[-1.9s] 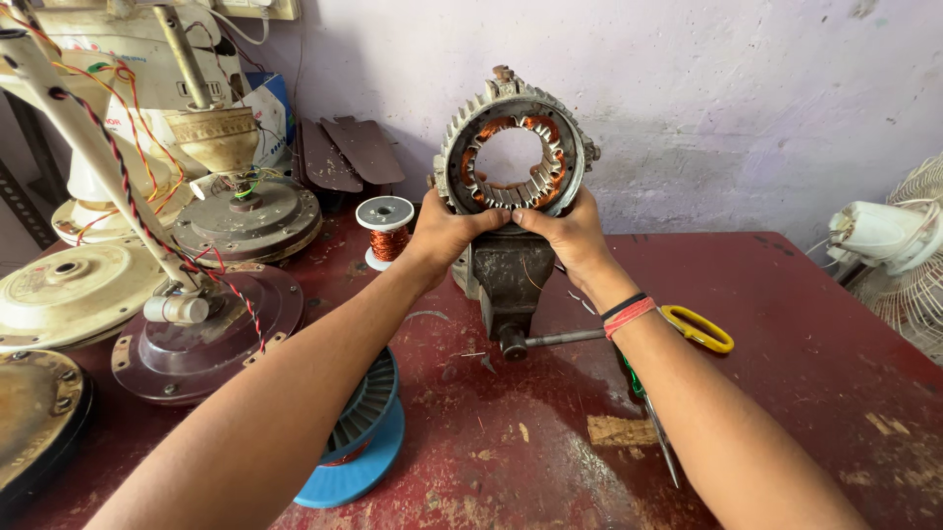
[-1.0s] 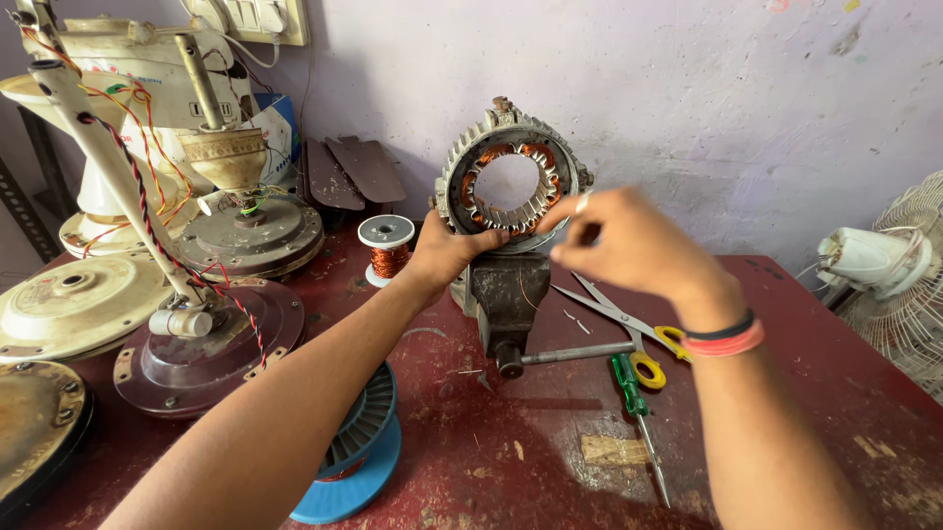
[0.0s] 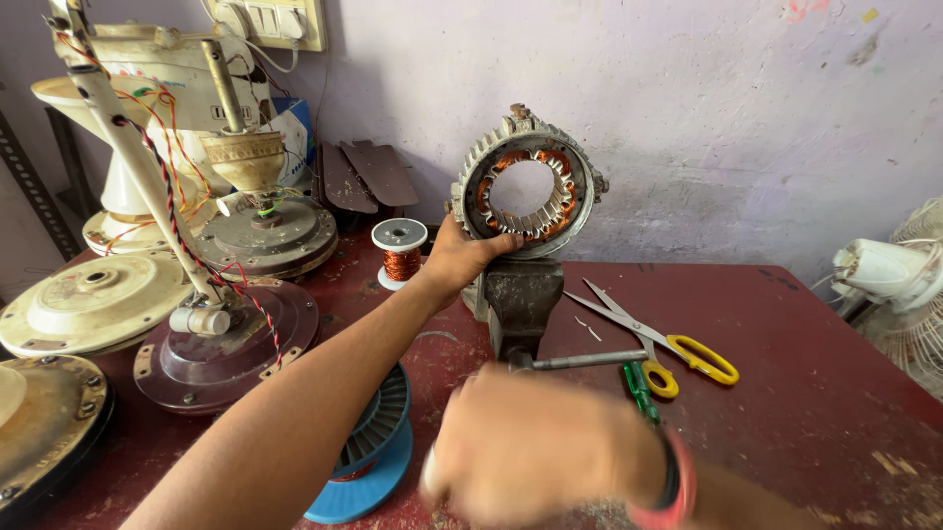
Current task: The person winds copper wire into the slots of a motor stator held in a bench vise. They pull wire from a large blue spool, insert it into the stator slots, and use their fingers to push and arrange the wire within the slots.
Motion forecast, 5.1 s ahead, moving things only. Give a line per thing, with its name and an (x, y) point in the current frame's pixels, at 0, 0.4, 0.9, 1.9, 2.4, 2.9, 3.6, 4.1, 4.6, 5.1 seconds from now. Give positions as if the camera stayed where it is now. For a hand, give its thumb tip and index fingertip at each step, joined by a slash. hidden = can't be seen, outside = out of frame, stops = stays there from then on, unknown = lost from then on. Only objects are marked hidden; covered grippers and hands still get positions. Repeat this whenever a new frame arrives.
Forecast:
thin copper wire strand: (534, 280) (534, 271) (535, 260) (540, 217) (533, 230) (530, 234) (516, 234) (512, 234) hidden hidden
left hand: (519, 240)/(496, 209) (519, 241)/(497, 208) (527, 243)/(508, 209) (515, 220)/(498, 201) (521, 231)/(506, 207) (522, 235)/(498, 215) (504, 212)/(508, 205) (505, 226)/(511, 207) stops
right hand: (475, 470)/(450, 480) (587, 498)/(536, 492) (538, 264)/(550, 262) (548, 221)/(551, 224) (541, 223)/(545, 220) (536, 238)/(532, 225) (521, 242)/(523, 223) (516, 248)/(519, 211) (512, 249)/(516, 205) (509, 242)/(517, 199)

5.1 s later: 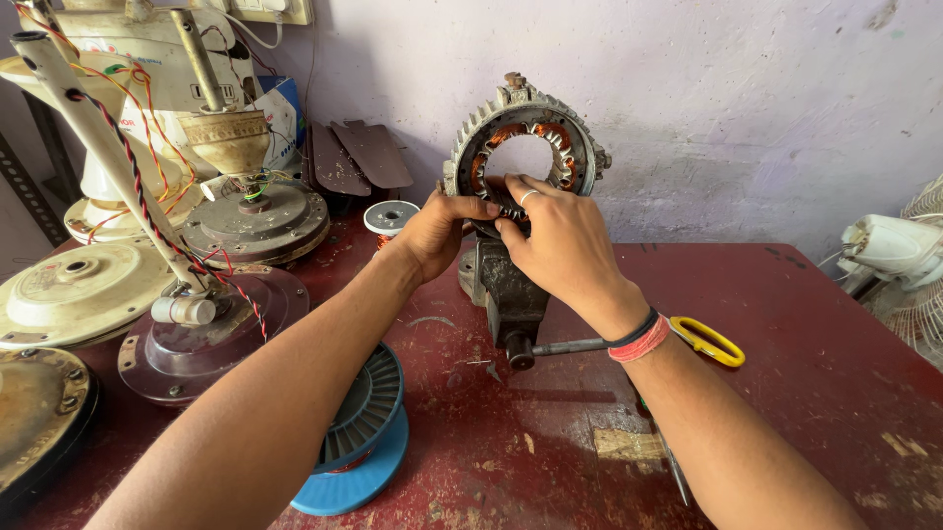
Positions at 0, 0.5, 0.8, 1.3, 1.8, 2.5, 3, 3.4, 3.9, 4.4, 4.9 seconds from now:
thin copper wire strand: hidden hidden (542, 224) (536, 222) (537, 236) (527, 239) (525, 255) (526, 238) (517, 246) (517, 262) (520, 271)
left hand: (491, 210)/(500, 189) (500, 215)/(501, 189) (510, 209)/(497, 189) (508, 221)/(497, 190) (506, 228)/(506, 208) (510, 230)/(503, 199) (512, 233)/(509, 212) (505, 216)/(487, 172) (507, 225)/(497, 187) (508, 225)/(490, 173) (512, 229)/(495, 184)
right hand: (501, 223)/(508, 177) (526, 218)/(524, 176) (550, 223)/(546, 204) (545, 223)/(543, 212) (551, 242)/(543, 231) (535, 241)/(539, 235) (534, 268)/(544, 272) (534, 245)/(540, 243) (524, 260)/(531, 261) (522, 290)/(530, 288) (539, 312)/(539, 310)

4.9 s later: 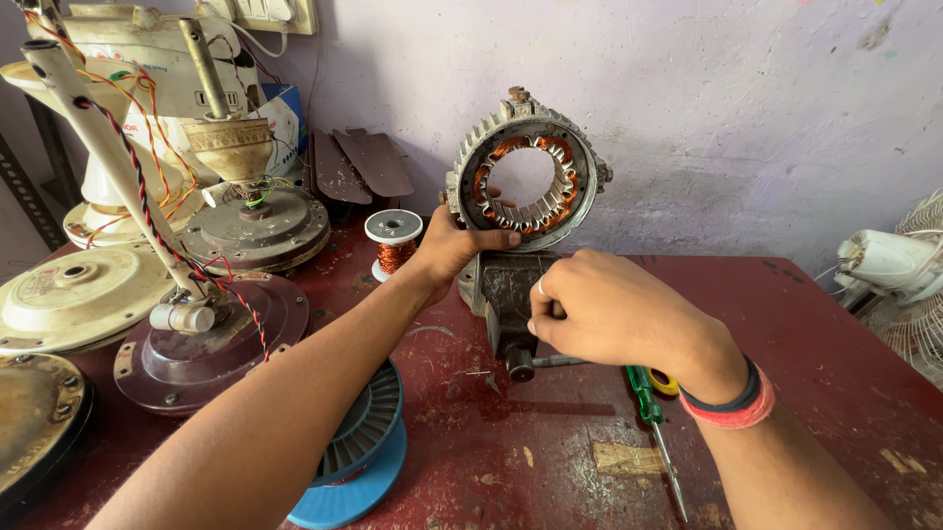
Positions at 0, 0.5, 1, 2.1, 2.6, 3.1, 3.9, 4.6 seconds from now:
thin copper wire strand: (523, 283) (520, 288) (513, 262) (513, 262) (513, 262) (513, 262) (520, 261) (524, 269)
right hand: (542, 326)/(543, 323) (544, 356)/(543, 356) (602, 166)/(647, 141) (530, 234)/(539, 191) (532, 233)/(541, 191) (532, 236)/(538, 197) (529, 258)/(505, 243) (534, 307)/(553, 313)

